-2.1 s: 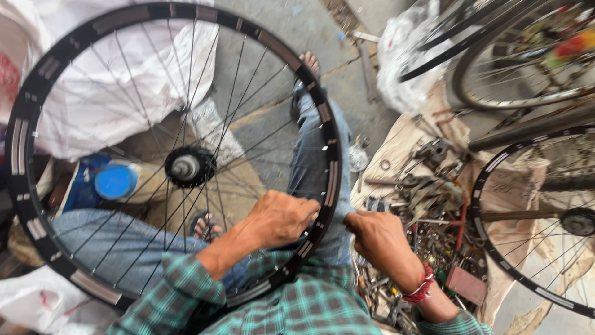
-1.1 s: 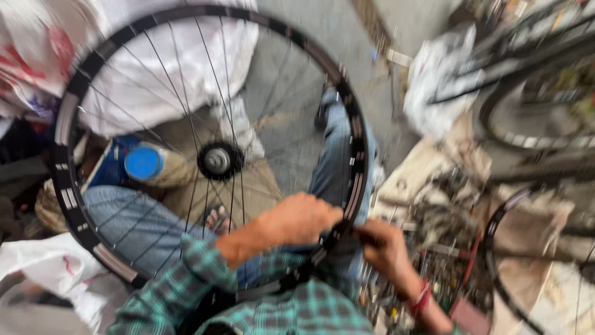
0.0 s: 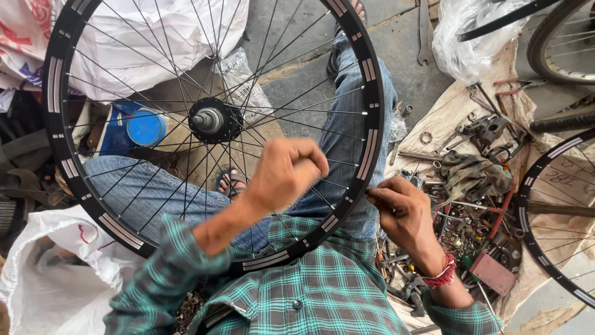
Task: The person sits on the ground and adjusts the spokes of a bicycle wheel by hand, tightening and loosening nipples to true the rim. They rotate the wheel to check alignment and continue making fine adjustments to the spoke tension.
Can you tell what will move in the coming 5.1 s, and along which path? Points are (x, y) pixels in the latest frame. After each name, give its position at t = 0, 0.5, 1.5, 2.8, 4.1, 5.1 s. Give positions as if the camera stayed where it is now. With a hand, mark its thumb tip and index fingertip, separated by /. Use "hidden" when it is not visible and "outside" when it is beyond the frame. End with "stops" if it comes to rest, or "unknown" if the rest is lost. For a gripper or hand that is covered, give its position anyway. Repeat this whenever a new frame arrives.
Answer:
black spoked bicycle wheel: (215, 120) (215, 122) (210, 121) (199, 124) (188, 118) (196, 120)
left hand: (311, 168)/(324, 171) (343, 188)/(343, 167) (338, 183)/(338, 183) (289, 210)/(296, 195) (316, 185)/(322, 167) (327, 193)/(345, 179)
right hand: (376, 200)/(370, 191) (371, 199)/(368, 193) (369, 200)/(365, 194) (359, 202)/(360, 197) (361, 197)/(353, 186) (350, 206)/(355, 196)

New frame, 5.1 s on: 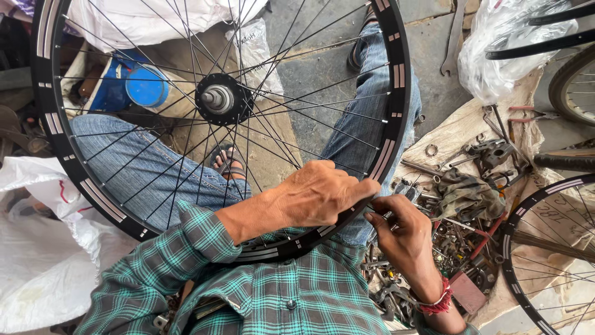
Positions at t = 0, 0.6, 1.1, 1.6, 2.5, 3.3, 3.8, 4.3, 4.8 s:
left hand: (347, 199)/(371, 188) (349, 197)/(372, 183) (354, 195)/(367, 177) (350, 195)/(366, 176) (348, 196)/(363, 174) (339, 194)/(339, 197) (351, 198)/(339, 196) (350, 203)/(341, 196) (355, 195)/(368, 187)

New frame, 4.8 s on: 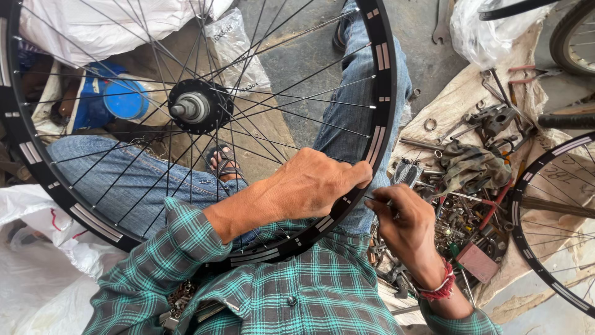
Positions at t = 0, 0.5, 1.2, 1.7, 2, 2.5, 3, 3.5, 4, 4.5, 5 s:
black spoked bicycle wheel: (199, 106) (200, 104) (202, 106) (184, 107) (204, 103) (203, 103) (205, 105) (206, 104) (205, 106) (199, 106) (200, 91)
thin loose spoke tool: (370, 197) hidden hidden (366, 204) (357, 204) (358, 208) (364, 204) (367, 202) (366, 202) (382, 143) (398, 105)
left hand: (345, 186)/(357, 177) (334, 191)/(345, 169) (316, 184)/(317, 185) (344, 211)/(346, 191) (343, 187)/(343, 190) (341, 183)/(344, 180) (349, 181)/(345, 178) (348, 181)/(346, 177) (351, 179)/(347, 175) (297, 206)/(305, 192) (300, 190)/(301, 187)
right hand: (371, 200)/(376, 195) (368, 202)/(370, 192) (374, 204)/(369, 195) (378, 214)/(370, 204) (365, 218)/(361, 210) (360, 226)/(362, 230) (374, 215)/(371, 222) (374, 212)/(374, 214) (368, 214)/(373, 215) (351, 172)/(378, 151) (366, 142)/(386, 116)

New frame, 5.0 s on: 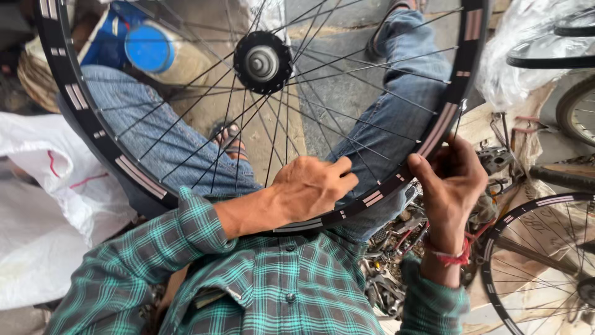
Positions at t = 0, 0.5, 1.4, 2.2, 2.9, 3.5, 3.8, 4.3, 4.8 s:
black spoked bicycle wheel: (262, 62) (262, 62) (259, 66) (255, 65) (252, 59) (251, 61) (253, 60) (257, 62) (249, 54)
thin loose spoke tool: (456, 128) (422, 166) (372, 219) (374, 215) (373, 221) (369, 230) (352, 195) (311, 111) (302, 120)
left hand: (337, 188)/(340, 185) (339, 189)/(333, 187) (339, 180)/(330, 183) (342, 180)/(337, 179) (352, 195)/(372, 177) (352, 199)/(367, 182) (355, 197)/(369, 184) (344, 203)/(371, 174) (344, 203)/(355, 189)
right hand: (415, 156)/(439, 136) (380, 238)/(384, 232) (372, 221)/(375, 215) (374, 218)/(376, 212) (378, 229)/(380, 221) (366, 241)/(372, 227) (374, 242)/(374, 237) (314, 147)/(321, 105) (313, 139)/(318, 118)

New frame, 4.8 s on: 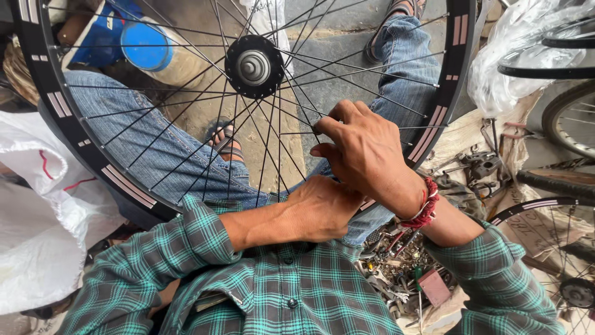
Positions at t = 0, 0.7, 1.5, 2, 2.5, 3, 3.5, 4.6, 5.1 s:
left hand: (343, 215)/(354, 200) (352, 208)/(348, 202) (344, 212)/(351, 202) (345, 217)/(358, 199) (344, 212)/(354, 199) (350, 210)/(358, 197) (346, 213)/(362, 193) (349, 213)/(366, 195) (353, 200)/(364, 190)
right hand: (315, 152)/(321, 131) (317, 152)/(324, 133) (318, 153)/(325, 135) (317, 155)/(325, 138) (318, 155)/(327, 139) (319, 155)/(328, 140) stops

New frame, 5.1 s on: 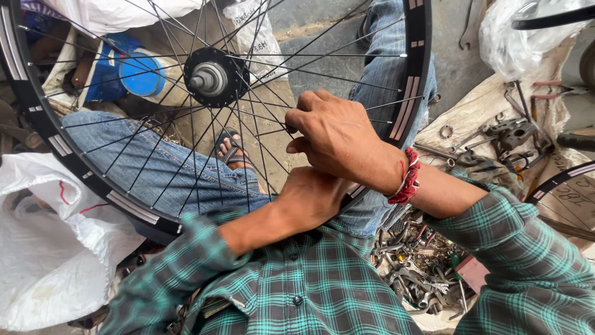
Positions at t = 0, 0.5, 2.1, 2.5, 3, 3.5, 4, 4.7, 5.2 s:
black spoked bicycle wheel: (215, 77) (218, 74) (222, 76) (231, 59) (255, 54) (225, 69) stops
thin loose spoke tool: (280, 130) (280, 129) hidden hidden (500, 1) (394, 98) (296, 188) (310, 144) (315, 146)
small silver spoke nipple: hidden hidden hidden hidden (272, 148) (281, 140) (292, 131) (288, 139) (291, 140)
left hand: (341, 186)/(351, 175) (334, 188)/(340, 181) (331, 195)/(337, 185) (298, 212)/(304, 201) (262, 106)/(287, 113) (228, 96)/(269, 75) (287, 129)/(301, 133) (288, 144)/(285, 117) (295, 147)/(288, 120)

